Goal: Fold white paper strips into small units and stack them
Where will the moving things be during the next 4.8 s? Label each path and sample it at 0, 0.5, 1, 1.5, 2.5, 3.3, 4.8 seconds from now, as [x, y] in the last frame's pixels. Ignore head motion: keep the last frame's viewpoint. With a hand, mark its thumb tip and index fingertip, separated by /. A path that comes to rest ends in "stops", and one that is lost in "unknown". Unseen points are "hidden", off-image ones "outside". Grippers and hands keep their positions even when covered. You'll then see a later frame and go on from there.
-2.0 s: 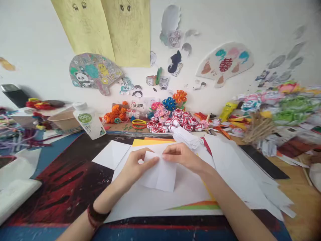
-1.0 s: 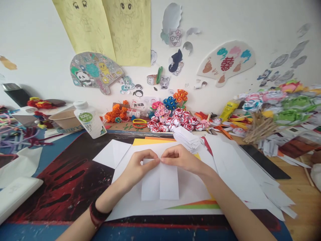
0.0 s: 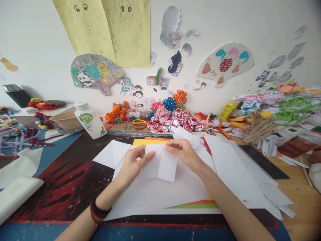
white paper piece: [160, 162] [159, 162] [165, 153] [166, 148] [168, 143] [170, 141] [158, 148]
white paper strip: hidden hidden [150, 151] [152, 155] [152, 142] [145, 139] [157, 149]
right hand: [165, 148]/[164, 150] [165, 152]/[167, 155] [169, 144]/[165, 144] [165, 149]/[163, 153] [169, 145]/[167, 148] [170, 145]/[169, 146] [162, 152]/[166, 158]

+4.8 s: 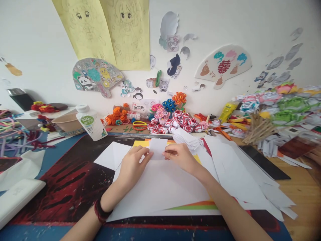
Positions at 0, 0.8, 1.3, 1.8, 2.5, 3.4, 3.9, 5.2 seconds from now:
white paper piece: [157, 149] [156, 150] [186, 129] [183, 134] [180, 134] hidden hidden hidden
white paper strip: [156, 150] [155, 151] [186, 129] [183, 135] [180, 134] hidden hidden hidden
small white paper sheet: [120, 153] [120, 153] [120, 153] [122, 147] [139, 151] [154, 161] [158, 159] [158, 165]
left hand: [152, 154]/[149, 158] [152, 155]/[149, 163] [141, 149]/[142, 148] [133, 154]/[131, 156] [150, 163]/[154, 158] [150, 152]/[153, 149] [157, 170]/[156, 155] [154, 181]/[156, 158]
right hand: [162, 153]/[166, 159] [161, 155]/[163, 159] [194, 130]/[191, 128] [192, 133]/[190, 132] [178, 140]/[174, 139] [164, 151]/[161, 146] [166, 151]/[160, 150] [161, 178]/[155, 157]

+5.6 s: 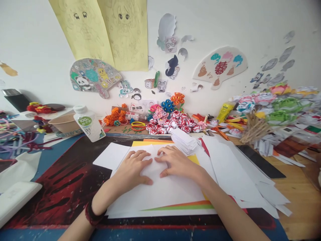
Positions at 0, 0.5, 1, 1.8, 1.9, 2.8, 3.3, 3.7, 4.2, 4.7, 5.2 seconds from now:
small white paper sheet: [154, 165] [155, 157] [156, 156] [153, 163] [153, 163] [155, 163] [154, 163] [155, 169] [156, 171] [157, 167] [157, 163]
left hand: [152, 183]/[154, 163] [154, 163]/[155, 161] [157, 156]/[154, 162] [155, 155]/[149, 162] [155, 155]/[149, 163] [156, 156]/[151, 166] [155, 157]/[151, 166] [152, 152]/[151, 158] [150, 151]/[146, 163] [153, 153]/[149, 168] [154, 155]/[150, 170]
right hand: [160, 179]/[155, 163] [160, 157]/[158, 148] [159, 155]/[158, 143] [158, 155]/[159, 162] [158, 155]/[159, 162] [160, 153]/[160, 162] [159, 154]/[159, 162] [159, 156]/[163, 167] [160, 157]/[166, 168] [162, 153]/[166, 165] [164, 149]/[166, 162]

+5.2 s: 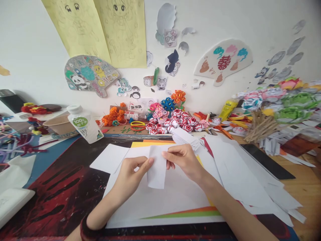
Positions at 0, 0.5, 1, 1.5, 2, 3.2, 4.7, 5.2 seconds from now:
small white paper sheet: [157, 167] [160, 163] [162, 157] [162, 164] [159, 175] [161, 160] [148, 143] [155, 162]
left hand: [154, 159]/[150, 175] [155, 160]/[147, 176] [153, 158]/[149, 176] [152, 161]/[145, 174] [155, 161]/[155, 171] [150, 155]/[150, 162] [144, 152]/[149, 151] [151, 158]/[152, 157]
right hand: [165, 152]/[167, 166] [166, 148]/[169, 162] [170, 144]/[171, 156] [166, 150]/[167, 155] [158, 159]/[172, 164] [163, 151]/[164, 155] [155, 162]/[150, 147] [158, 159]/[151, 158]

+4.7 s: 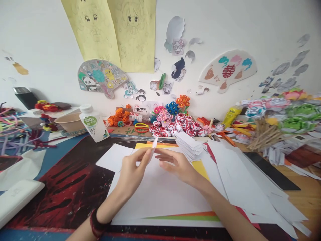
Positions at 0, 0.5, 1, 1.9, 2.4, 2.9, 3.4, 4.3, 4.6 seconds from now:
small white paper sheet: [154, 145] [160, 163] [162, 167] [162, 172] [166, 165] [162, 161] [165, 179] [161, 173] [160, 157]
left hand: [151, 152]/[154, 152] [156, 159]/[157, 158] [157, 165]/[157, 170] [155, 168]/[152, 176] [152, 166]/[151, 174] [155, 158]/[154, 158] [160, 168]/[161, 175] [156, 163]/[155, 171] [148, 154]/[146, 163]
right hand: [160, 162]/[155, 149] [162, 160]/[156, 159] [162, 162]/[159, 164] [167, 163]/[162, 166] [174, 154]/[170, 158] [172, 151]/[169, 154] [165, 169]/[163, 173] [175, 165]/[177, 171] [177, 159]/[180, 163]

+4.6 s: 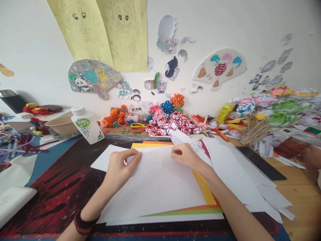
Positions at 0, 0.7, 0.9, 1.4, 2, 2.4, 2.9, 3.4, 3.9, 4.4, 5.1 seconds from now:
small white paper sheet: [155, 156] [157, 161] [158, 160] [157, 169] [159, 180] [157, 162] [158, 156] [157, 163] [161, 168] [156, 187] [164, 168]
left hand: [143, 154]/[142, 162] [152, 162]/[154, 152] [155, 166]/[156, 154] [153, 156]/[155, 156] [158, 161]/[156, 163] [150, 157]/[148, 148] [153, 161]/[154, 154] [153, 159]/[154, 164] [154, 161]/[154, 169] [155, 171]/[153, 180] [146, 170]/[144, 178]
right hand: [173, 157]/[175, 161] [163, 161]/[170, 166] [164, 161]/[172, 165] [166, 156]/[162, 158] [163, 167]/[162, 168] [164, 157]/[160, 154] [165, 159]/[169, 150] [162, 157]/[161, 155] [163, 158]/[164, 159] [159, 168]/[158, 171] [169, 156]/[170, 158]

